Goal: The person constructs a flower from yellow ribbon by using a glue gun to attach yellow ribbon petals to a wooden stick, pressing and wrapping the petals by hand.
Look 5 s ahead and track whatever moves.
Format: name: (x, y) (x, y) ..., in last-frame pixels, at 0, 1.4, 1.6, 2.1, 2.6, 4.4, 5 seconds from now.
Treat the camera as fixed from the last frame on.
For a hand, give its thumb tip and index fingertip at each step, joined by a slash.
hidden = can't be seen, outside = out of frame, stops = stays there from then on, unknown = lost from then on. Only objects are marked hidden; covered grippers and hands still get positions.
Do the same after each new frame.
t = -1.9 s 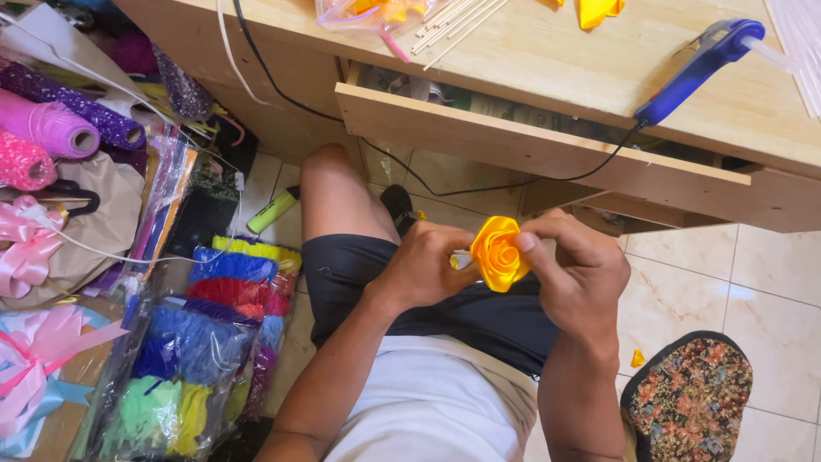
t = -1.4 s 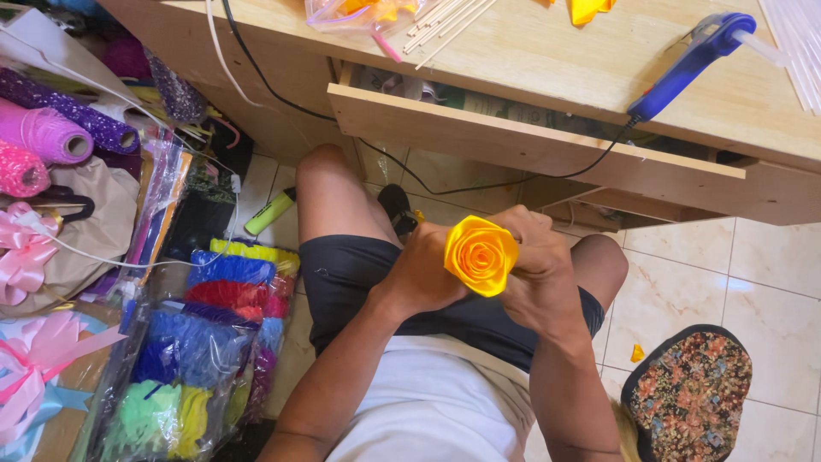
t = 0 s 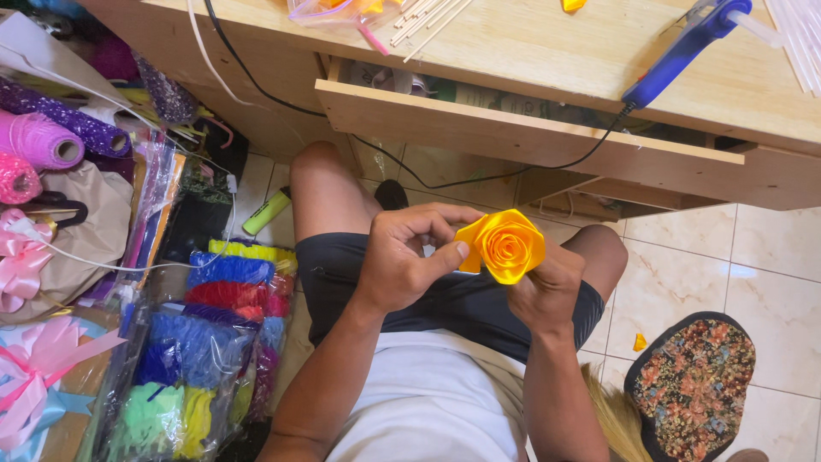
yellow ribbon rose on a wooden stick: (509, 246) (506, 237) (503, 238) (497, 235) (513, 233) (417, 250) (416, 234)
left hand: (470, 248)/(462, 255) (492, 271)/(478, 232) (496, 270)/(471, 224) (482, 247)/(453, 221) (494, 275)/(472, 195) (465, 260)/(453, 233) (464, 244)/(456, 221)
right hand: (497, 254)/(500, 245) (499, 251)/(492, 255) (494, 254)/(488, 256) (484, 254)/(481, 255) (495, 251)/(495, 257) unknown

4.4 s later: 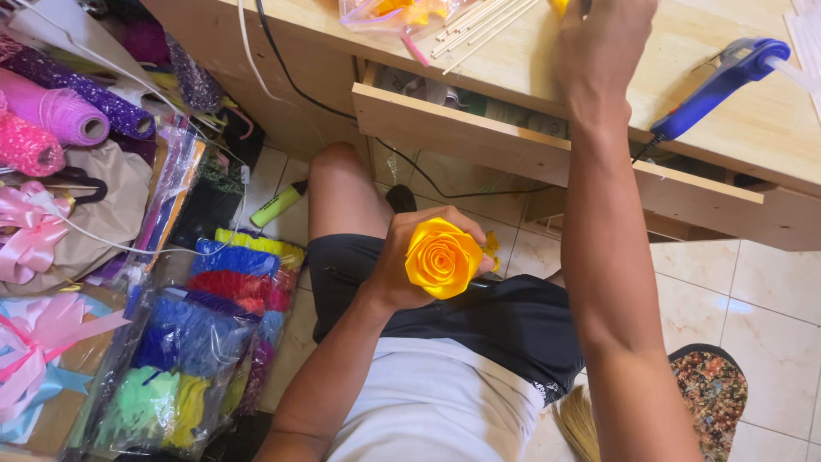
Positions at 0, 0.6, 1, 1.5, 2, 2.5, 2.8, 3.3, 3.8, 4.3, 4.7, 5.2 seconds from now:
yellow ribbon rose on a wooden stick: (443, 258) (443, 242) (444, 206) (459, 232) (441, 226) (433, 215) (437, 214) (443, 222) (442, 222) (435, 218) (423, 218) (463, 267)
blue hot glue gun: (721, 83) (721, 83) (721, 83) (721, 83) (721, 83) (717, 147) (571, 271) (566, 264) (557, 270) (544, 287) (636, 210) (755, 60)
yellow ribbon petal: (559, 5) (571, 1) (522, 194) (526, 245) (504, 220) (491, 210) (495, 210) (504, 213) (505, 213) (503, 208) (504, 222) (533, 260)
left hand: (491, 272)/(480, 244) (490, 257)/(484, 232) (495, 213)/(481, 191) (497, 251)/(491, 241) (478, 238)/(455, 203) (474, 221)/(447, 192) (468, 225)/(448, 212) (471, 229)/(453, 218) (468, 225)/(452, 217) (466, 219)/(451, 214) (477, 225)/(456, 209) (503, 282)/(491, 247)

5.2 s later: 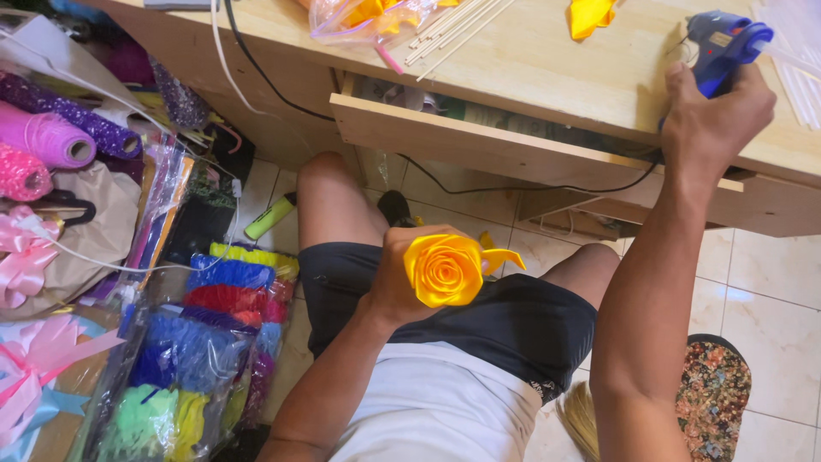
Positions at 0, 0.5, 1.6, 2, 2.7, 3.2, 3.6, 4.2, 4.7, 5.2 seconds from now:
yellow ribbon rose on a wooden stick: (444, 269) (462, 279) (804, 269) (524, 277) (510, 259) (510, 259) (508, 257) (507, 256) (501, 252) (495, 245)
yellow ribbon petal: (502, 259) (508, 284) (468, 251) (471, 250) (475, 259) (476, 265) (478, 262) hidden hidden hidden
left hand: (483, 282)/(471, 249) (484, 300)/(472, 276) (461, 247)/(456, 248) (469, 251)/(461, 253) (482, 258)/(477, 255) (483, 261)/(479, 256) (485, 262)/(481, 252) (490, 291)/(472, 249) (489, 274)/(462, 234) (487, 255)/(449, 225)
right hand: (678, 63)/(694, 61) (607, 214)/(605, 204) (782, 269)/(725, 264) (515, 271)/(516, 276) (500, 265)/(498, 268) (500, 272)/(493, 274) (500, 270)/(490, 273) (496, 273)/(489, 275) (487, 276)/(487, 268) (478, 263)/(474, 271)

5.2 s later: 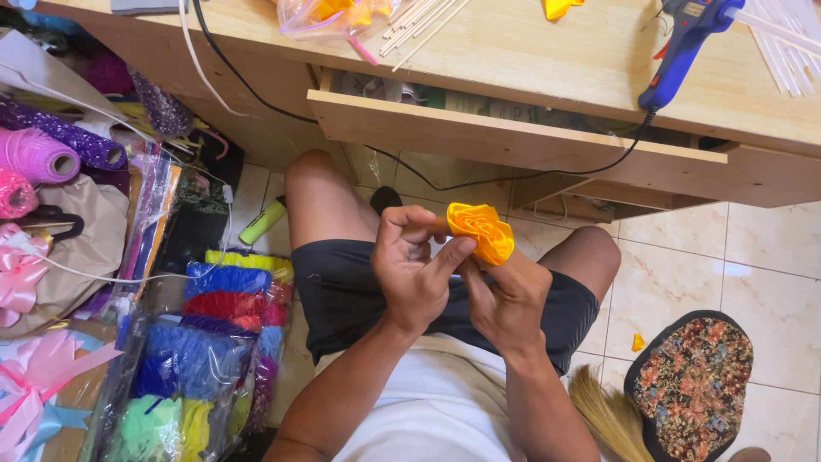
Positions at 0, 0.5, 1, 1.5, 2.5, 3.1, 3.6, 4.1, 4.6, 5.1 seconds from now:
yellow ribbon rose on a wooden stick: (481, 232) (470, 264) (468, 274) (468, 283) (465, 279) (419, 253) (422, 263) (423, 267) (420, 223) (412, 221)
yellow ribbon petal: (559, 8) (559, 8) (559, 8) (559, 8) (559, 8) (559, 8) (559, 8) outside (481, 204) (466, 201)
left hand: (473, 243)/(434, 216) (509, 313)/(509, 221) (504, 313)/(511, 250) (507, 323)/(512, 272) (503, 313)/(508, 254) (460, 271)/(449, 237) (477, 272)/(465, 250) (470, 277)/(472, 254) (475, 224)/(467, 210) (455, 223)/(439, 195)
right hand: (465, 251)/(462, 260) (485, 305)/(469, 271) (494, 313)/(471, 285) (488, 301)/(477, 285) (478, 295)/(470, 268) (546, 89)/(544, 83) (580, 15)/(573, 20) (570, 22)/(563, 27) (476, 234)/(469, 239) (670, 104)/(687, 99)

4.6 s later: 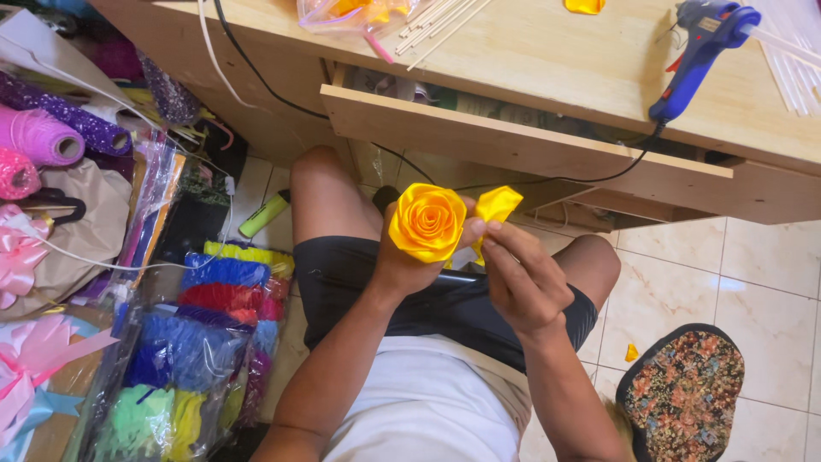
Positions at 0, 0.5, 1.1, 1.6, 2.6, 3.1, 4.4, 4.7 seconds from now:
yellow ribbon rose on a wooden stick: (428, 222) (420, 220) (419, 223) (419, 227) (415, 225) (401, 221) (443, 277) (457, 288)
blue hot glue gun: (703, 50) (703, 50) (645, 141) (580, 218) (553, 240) (548, 247) (673, 49) (673, 49)
yellow ribbon petal: (496, 205) (479, 202) (472, 191) (473, 195) (464, 185) (459, 185) (508, 278) (508, 295)
left hand: (484, 225)/(476, 212) (464, 224)/(448, 196) (463, 228)/(445, 198) (464, 229)/(447, 214) (454, 221)/(435, 203) (445, 214)/(432, 199) (481, 300)/(483, 270) (480, 305)/(464, 286)
right hand: (484, 236)/(478, 241) (682, 116)/(699, 111) (635, 147)/(615, 154) (561, 226)/(547, 241) (532, 245)/(548, 273) (525, 248)/(542, 275) (641, 80)/(718, 62) (556, 210)/(546, 202)

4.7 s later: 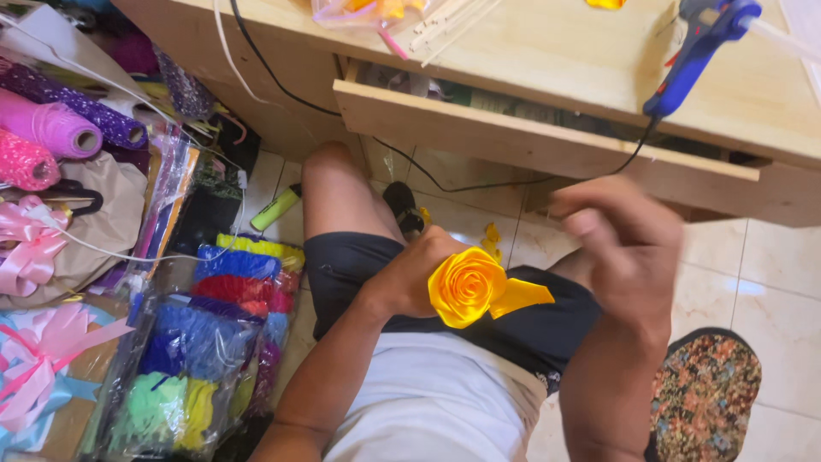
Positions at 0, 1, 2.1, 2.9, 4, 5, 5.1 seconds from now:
yellow ribbon rose on a wooden stick: (467, 287) (810, 268) (529, 249) (516, 248) (512, 241) (507, 230) (488, 243)
yellow ribbon petal: (520, 296) (486, 261) (482, 238) (483, 245) hidden hidden hidden
left hand: (490, 305)/(475, 286) (469, 267)/(477, 261) (473, 243)/(473, 240) (482, 253)/(482, 251) (499, 272)/(481, 226) (514, 291)/(489, 193) (526, 294)/(514, 202)
right hand: (571, 211)/(561, 202) (750, 284)/(743, 271) (511, 251)/(522, 249) (503, 253)/(503, 255) (499, 254)/(492, 258) (488, 262)/(493, 256) (491, 273)/(492, 270)

